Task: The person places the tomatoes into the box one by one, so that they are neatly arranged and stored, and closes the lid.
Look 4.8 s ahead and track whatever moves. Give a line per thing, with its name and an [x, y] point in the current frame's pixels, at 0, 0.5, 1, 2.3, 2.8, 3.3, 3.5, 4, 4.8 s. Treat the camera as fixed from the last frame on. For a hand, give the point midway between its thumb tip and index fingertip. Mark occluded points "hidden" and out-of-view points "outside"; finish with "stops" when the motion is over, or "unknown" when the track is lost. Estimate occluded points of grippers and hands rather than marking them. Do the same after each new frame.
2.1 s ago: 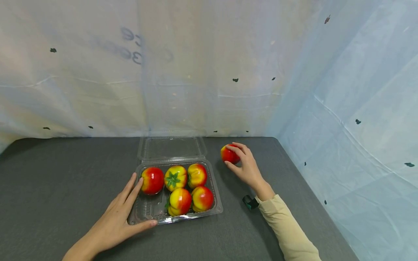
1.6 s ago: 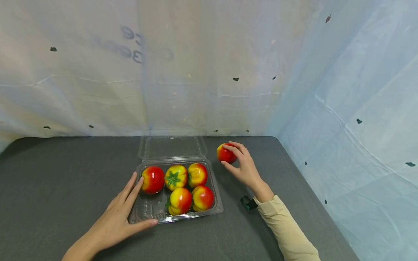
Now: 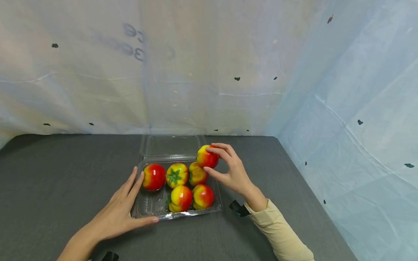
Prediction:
red and yellow tomato: [208, 157] [200, 163] [192, 168] [169, 183] [163, 189] [159, 194] [159, 196] [158, 200] [158, 202]
right hand: [203, 161] [196, 167] [188, 172] [166, 188] [160, 194] [157, 198] [156, 200] [155, 201] [167, 192]

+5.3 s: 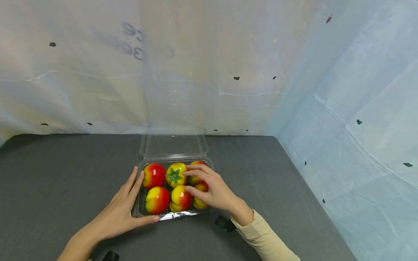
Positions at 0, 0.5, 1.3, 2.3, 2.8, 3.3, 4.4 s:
right hand: [181, 184] [192, 181] [206, 177] [208, 163] [209, 157] [207, 151] [202, 147]

